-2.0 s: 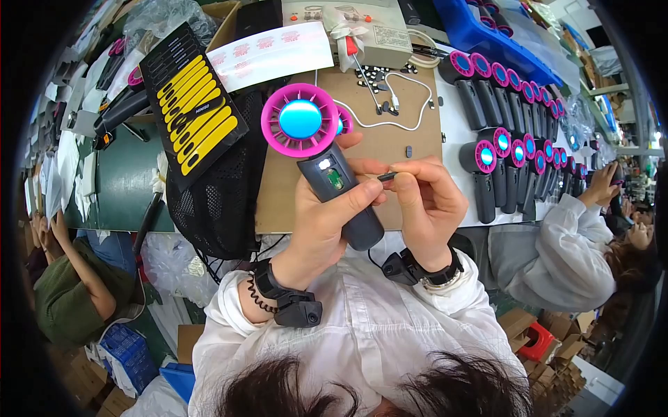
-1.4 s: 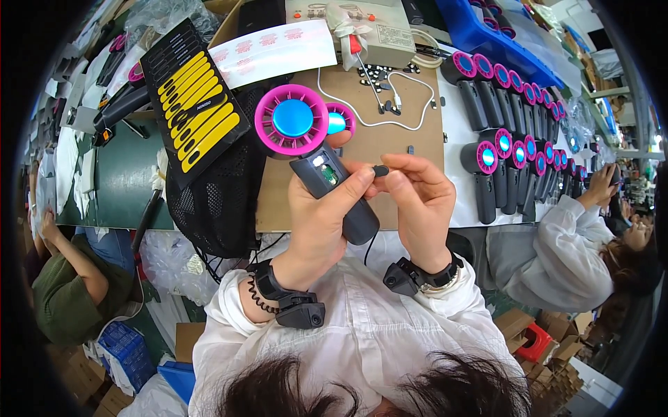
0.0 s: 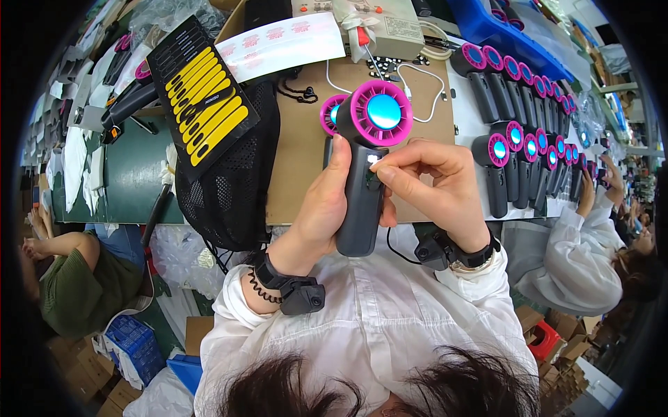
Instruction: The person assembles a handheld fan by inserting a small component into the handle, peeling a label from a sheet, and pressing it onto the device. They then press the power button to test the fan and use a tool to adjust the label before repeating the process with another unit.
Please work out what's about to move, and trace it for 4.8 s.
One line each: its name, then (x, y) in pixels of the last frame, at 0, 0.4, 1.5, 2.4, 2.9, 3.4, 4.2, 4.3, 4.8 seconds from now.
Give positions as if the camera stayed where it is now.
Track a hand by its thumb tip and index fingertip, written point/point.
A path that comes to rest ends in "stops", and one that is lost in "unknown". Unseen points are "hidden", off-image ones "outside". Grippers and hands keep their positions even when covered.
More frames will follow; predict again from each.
gray handheld fan with pink head: (369, 160) (369, 160) (365, 160) (370, 159) (370, 154) (369, 152) (312, 138) (295, 138) (253, 134)
small gray button cap: (375, 177) (375, 176) (368, 175) (369, 174) (370, 166) (370, 166) (315, 157) (299, 155) (262, 146)
left hand: (331, 136)/(388, 177) (331, 137)/(388, 176) (325, 138)/(377, 162) (329, 131)/(387, 169) (331, 123)/(393, 159) (327, 124)/(383, 152) (272, 120)/(340, 133) (258, 124)/(327, 131) (218, 136)/(279, 115)
right hand: (386, 175)/(380, 172) (383, 170)/(379, 167) (393, 185)/(378, 164) (396, 181)/(381, 159) (403, 178)/(385, 152) (394, 193)/(380, 169) (443, 155)/(431, 143) (437, 151)/(427, 139) (427, 142)/(421, 129)

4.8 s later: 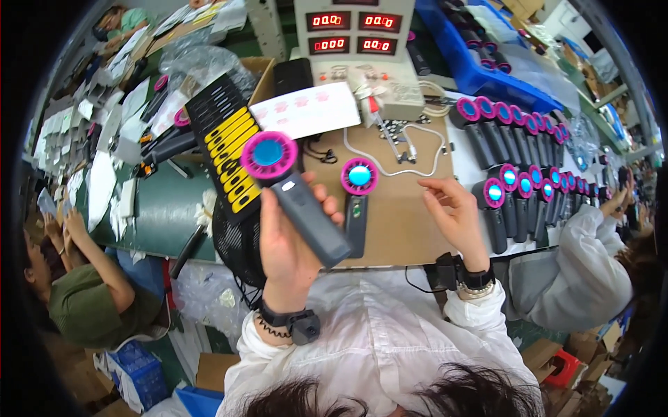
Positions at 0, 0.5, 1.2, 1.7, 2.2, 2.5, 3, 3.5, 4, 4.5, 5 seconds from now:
gray handheld fan with pink head: (290, 191) (206, 226) (206, 208) (208, 191) (199, 202) (197, 197) (195, 200) (258, 196) (334, 210) (336, 234) (338, 242)
small gray button cap: (297, 201) (216, 233) hidden hidden hidden hidden hidden hidden hidden (346, 248) hidden
black MINISO label strip: (246, 159) (246, 159) (252, 159) (252, 158) (240, 148) (232, 142) (281, 171) (401, 205) (433, 234) (426, 267) (423, 270)
left hand: (261, 190)/(311, 177) (185, 233)/(217, 207) (186, 216)/(212, 195) (188, 195)/(218, 177) (180, 207)/(208, 189) (183, 197)/(209, 179) (179, 201)/(205, 182) (234, 191)/(276, 174) (302, 204)/(352, 197) (300, 226)/(360, 218) (339, 255)/(364, 225)
right hand: (428, 193)/(424, 183) (330, 177)/(320, 165) (271, 154)/(260, 147) (279, 159)/(271, 147) (259, 165)/(258, 154) (246, 153)/(242, 139) (309, 203)/(294, 173) (414, 234)/(407, 214) (442, 258)/(440, 242) (438, 287)/(437, 272) (432, 293)/(434, 278)

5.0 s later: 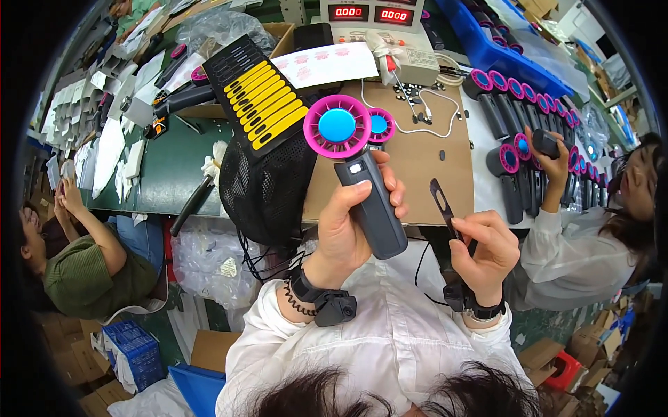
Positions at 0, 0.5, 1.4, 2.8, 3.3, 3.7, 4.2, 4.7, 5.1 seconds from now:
black MINISO label strip: (446, 210) (436, 203) (428, 197) (376, 190) (378, 190) (375, 190) (373, 190) stops
left hand: (357, 180)/(383, 157) (356, 182)/(381, 155) (334, 161)/(381, 156) (324, 160)/(374, 147) unknown
right hand: (454, 242)/(456, 221) (446, 233)/(447, 212) (438, 228)/(438, 207) (397, 222)/(391, 202) (398, 222)/(392, 203) (397, 223)/(390, 203) stops

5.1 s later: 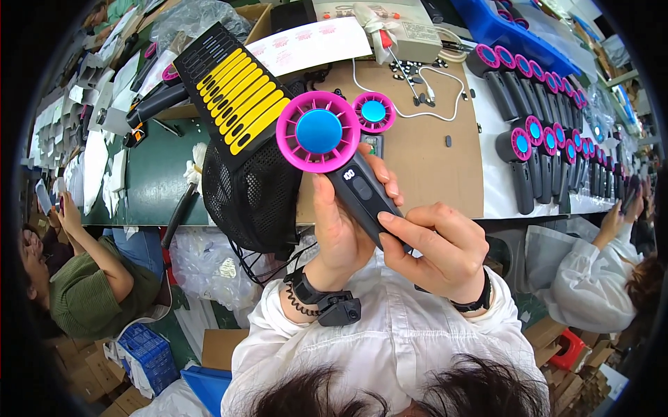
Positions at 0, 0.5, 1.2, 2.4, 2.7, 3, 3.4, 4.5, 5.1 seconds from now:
gray handheld fan with pink head: (345, 171) (344, 172) (342, 152) (329, 154) (327, 153) (330, 151) (332, 151) (329, 151) (323, 154)
small gray button cap: (361, 189) (360, 189) (349, 160) hidden hidden hidden hidden hidden hidden
black MINISO label strip: (371, 201) (368, 201) (361, 175) (349, 179) (349, 178) (351, 177) (352, 178) hidden (346, 182)
left hand: (301, 173)/(366, 145) (296, 173)/(363, 146) (310, 147)/(360, 140) (351, 166)/(350, 141) (344, 169)/(345, 144) (346, 168)/(351, 139) (350, 168)/(353, 138) (349, 168)/(348, 135) (331, 158)/(347, 141)
right hand: (397, 230)/(390, 216) (393, 231)/(386, 217) (380, 208)/(375, 191) (364, 215)/(364, 198) (360, 213)/(362, 195) (359, 215)/(361, 194) (361, 219)/(365, 197) unknown

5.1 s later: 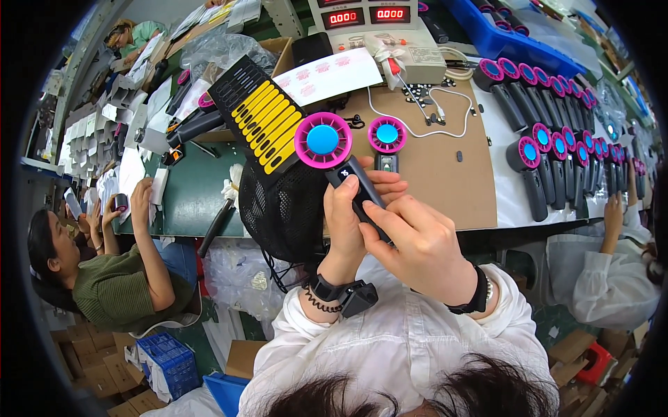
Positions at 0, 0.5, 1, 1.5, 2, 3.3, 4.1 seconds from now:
left hand: (350, 176)/(364, 161) (347, 176)/(365, 161) (348, 176)/(365, 160) (326, 163)/(368, 159) (314, 172)/(352, 154) (359, 178)/(360, 151) (363, 176)/(367, 156)

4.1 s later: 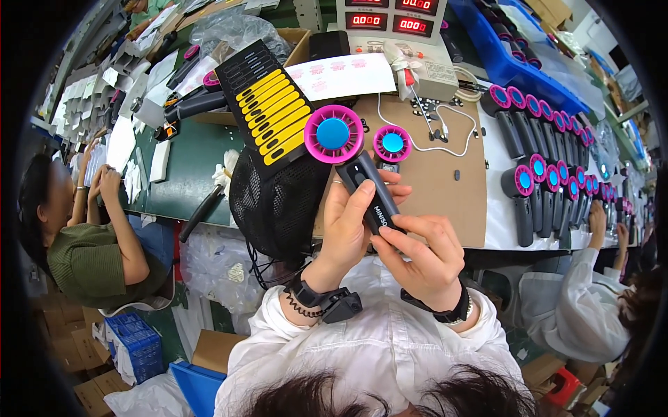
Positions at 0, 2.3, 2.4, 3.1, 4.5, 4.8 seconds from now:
gray handheld fan with pink head: (355, 169) (355, 168) (355, 167) (346, 173) (366, 184) (370, 185)
small gray button cap: hidden (360, 177) (360, 178) (357, 188) (374, 200) (378, 202)
black MINISO label strip: (372, 200) (372, 196) (372, 195) (366, 200) (378, 214) (383, 216)
left hand: (366, 182)/(371, 163) (362, 180)/(371, 164) (359, 179)/(370, 164) (331, 185)/(357, 172) (352, 193)/(365, 173) (358, 190)/(374, 179)
right hand: (384, 237)/(389, 230) (386, 231)/(391, 222) (387, 231)/(391, 221) (394, 236)/(392, 222) (383, 234)/(404, 233) (385, 235)/(409, 237)

